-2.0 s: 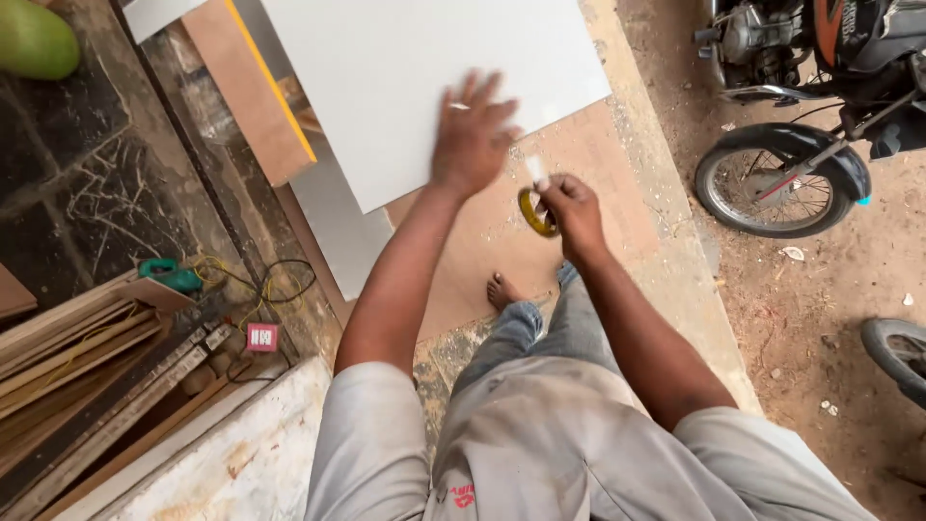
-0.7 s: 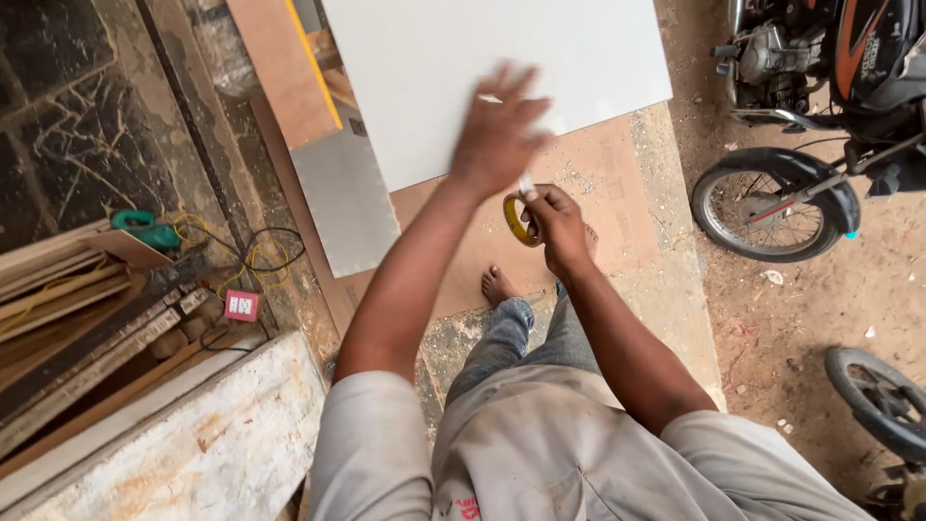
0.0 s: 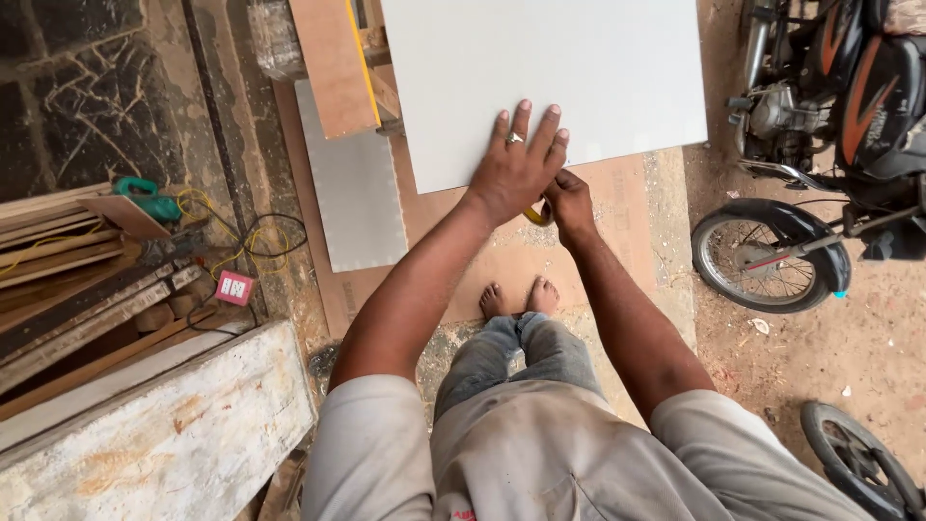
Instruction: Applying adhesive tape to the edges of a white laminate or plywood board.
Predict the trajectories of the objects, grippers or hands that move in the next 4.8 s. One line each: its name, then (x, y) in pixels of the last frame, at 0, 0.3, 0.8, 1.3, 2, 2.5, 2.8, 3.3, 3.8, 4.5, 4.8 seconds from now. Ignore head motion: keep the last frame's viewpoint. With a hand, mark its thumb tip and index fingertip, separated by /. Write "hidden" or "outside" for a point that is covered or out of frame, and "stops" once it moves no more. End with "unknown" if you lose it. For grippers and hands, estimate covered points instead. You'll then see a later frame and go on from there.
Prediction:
roll of masking tape with yellow core: (540, 210) (521, 249) (519, 184) (522, 192) (510, 179) (513, 194) (484, 230) (488, 204) (496, 214) (689, 365) (781, 405)
left hand: (548, 170)/(555, 126) (559, 162)/(552, 143) (533, 134)/(501, 112) (531, 131)/(526, 97) (535, 128)/(505, 106) (515, 136)/(524, 98) (513, 122)/(508, 102) (505, 156)/(498, 127) (498, 168)/(498, 127) (596, 244)/(545, 195) (670, 257)/(611, 216)
right hand: (542, 182)/(539, 188) (524, 213)/(521, 220) (529, 152)/(520, 157) (526, 157)/(521, 165) (522, 151)/(513, 159) (511, 161)/(507, 165) (487, 197)/(485, 202) (499, 176)/(486, 179) (498, 182)/(494, 189) (679, 339)/(675, 342) (782, 384)/(775, 386)

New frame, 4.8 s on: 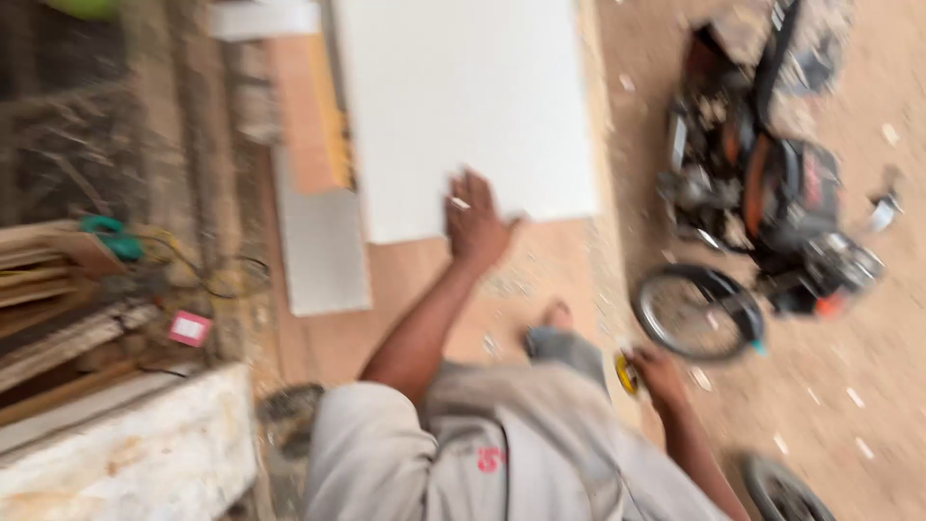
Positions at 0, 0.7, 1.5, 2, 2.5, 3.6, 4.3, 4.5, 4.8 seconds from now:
roll of masking tape with yellow core: (627, 372) (730, 310) (749, 211) (756, 140) (703, 9) outside outside outside outside
left hand: (525, 213)/(480, 173) (615, 296)/(591, 260) (621, 273)/(599, 242) (607, 152)/(591, 112) outside outside outside outside outside
right hand: (628, 353)/(625, 356) (721, 295)/(716, 299) (736, 204)/(732, 206) (746, 128)/(742, 142) outside/(687, 1) outside outside outside outside

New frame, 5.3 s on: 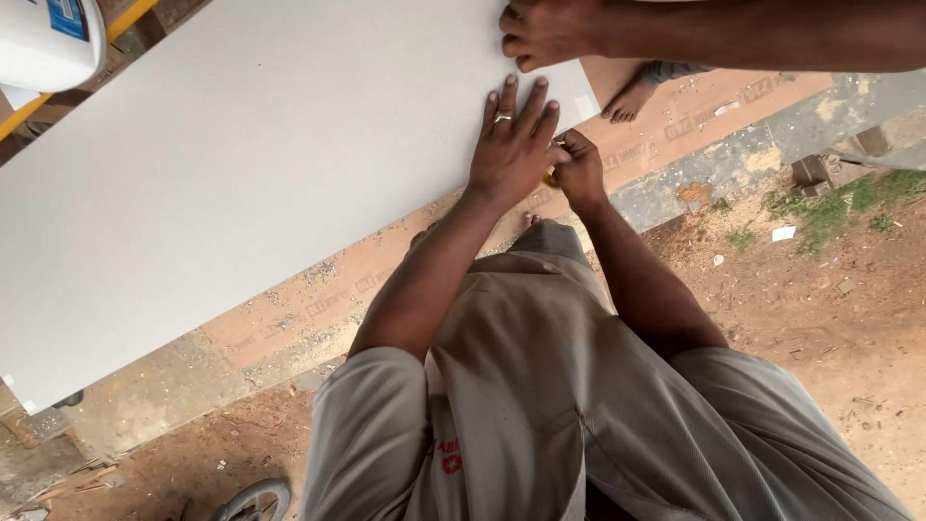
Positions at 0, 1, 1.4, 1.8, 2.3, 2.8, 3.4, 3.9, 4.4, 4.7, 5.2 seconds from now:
roll of masking tape with yellow core: (553, 175) (546, 185) (546, 190) (530, 223) (536, 196) (534, 224) (515, 208) (533, 214) (498, 230) (505, 213) (505, 230)
left hand: (567, 156)/(551, 105) (553, 132)/(519, 124) (543, 140)/(528, 110) (523, 132)/(537, 100) (531, 130)/(507, 128) (537, 141)/(534, 128) (513, 150)/(483, 135) (525, 142)/(504, 139) (464, 163)/(459, 167) (488, 152)/(467, 142) (511, 142)/(499, 132)
right hand: (550, 154)/(545, 146) (549, 165)/(545, 159) (546, 160)/(537, 164) (534, 194)/(530, 199) (538, 174)/(532, 176) (535, 185)/(532, 190) (521, 184)/(515, 186) (534, 180)/(531, 185) (504, 208)/(494, 212) (505, 192)/(500, 199) (496, 194)/(496, 201)

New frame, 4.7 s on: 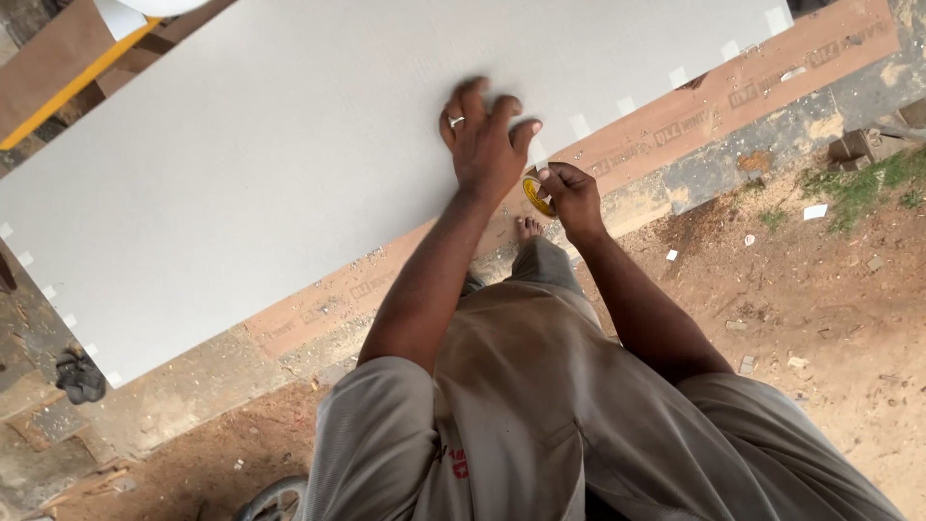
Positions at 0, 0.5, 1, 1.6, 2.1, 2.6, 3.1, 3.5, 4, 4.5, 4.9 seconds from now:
roll of masking tape with yellow core: (540, 194) (537, 212) (529, 196) (537, 206) (542, 224) (515, 186) (506, 224) (515, 207) (517, 195) (508, 228) (493, 204)
left hand: (539, 126)/(516, 115) (551, 121)/(542, 109) (529, 139)/(498, 124) (541, 134)/(538, 120) (542, 143)/(533, 116) (511, 117)/(489, 109) (515, 134)/(508, 121) (484, 132)/(473, 136) (521, 161)/(510, 114) (509, 148)/(512, 110) (494, 141)/(465, 135)
right hand: (542, 171)/(535, 179) (530, 174)/(529, 182) (532, 170)/(528, 179) (542, 167)/(538, 168) (540, 200)/(537, 208) (516, 161)/(508, 165) (494, 192)/(495, 196) (519, 180)/(506, 188) (514, 160)/(509, 170) (512, 197)/(506, 211) (498, 177)/(490, 182)

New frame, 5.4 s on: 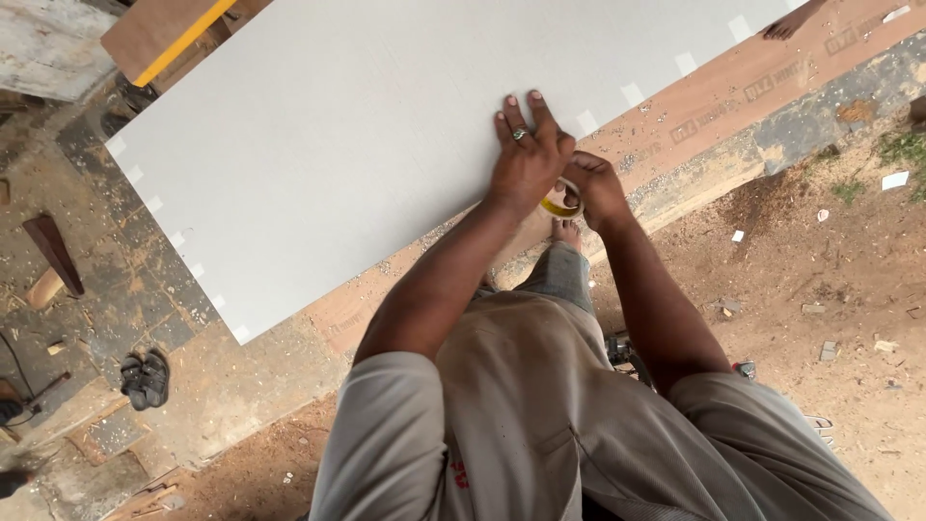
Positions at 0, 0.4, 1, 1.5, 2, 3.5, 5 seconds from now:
roll of masking tape with yellow core: (561, 200) (551, 214) (549, 193) (538, 232) (542, 202) (533, 208) (520, 230)
left hand: (557, 134)/(538, 127) (536, 137)/(535, 126) (550, 163)/(545, 117) (558, 150)/(555, 116) (540, 141)/(518, 133) (531, 165)/(527, 129) (547, 148)/(547, 134)
right hand: (557, 164)/(554, 171) (560, 190)/(553, 194) (546, 161)/(539, 174) (540, 205)/(535, 206) (544, 178)/(537, 181) (532, 176)/(526, 184) (521, 196)/(520, 198)

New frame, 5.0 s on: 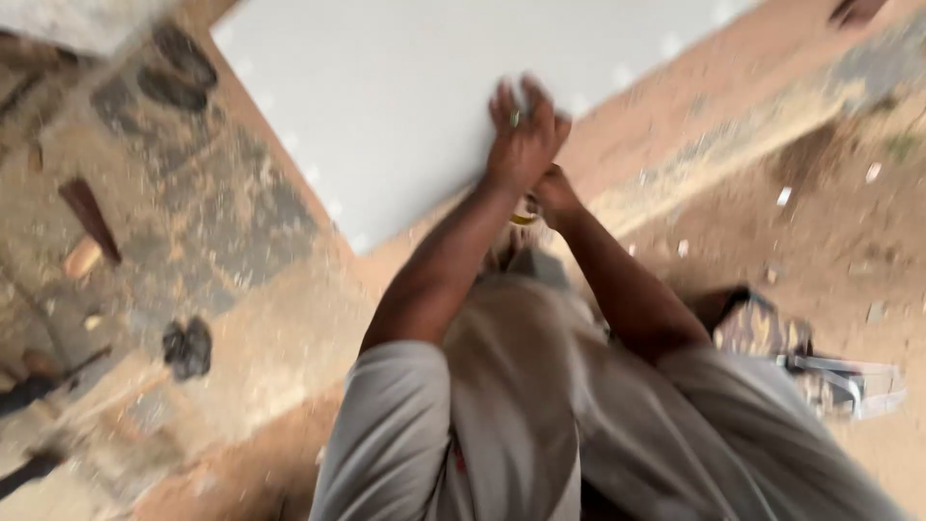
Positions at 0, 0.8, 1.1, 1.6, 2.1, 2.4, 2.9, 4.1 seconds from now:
roll of masking tape with yellow core: (524, 210) (527, 188) (545, 199) (535, 212) (530, 193) (536, 199) (518, 201) (514, 214)
left hand: (542, 122)/(541, 108) (526, 139)/(509, 117) (531, 145)/(518, 127) (498, 128)/(493, 126) (551, 167)/(532, 109) (539, 128)/(526, 111) (503, 141)/(485, 134) (474, 135)/(466, 136)
right hand: (521, 174)/(521, 177) (526, 164)/(521, 174) (536, 167)/(531, 178) (540, 189)/(532, 197) (531, 161)/(524, 170) (541, 161)/(531, 161) (522, 175)/(513, 182) (522, 190)/(515, 198)

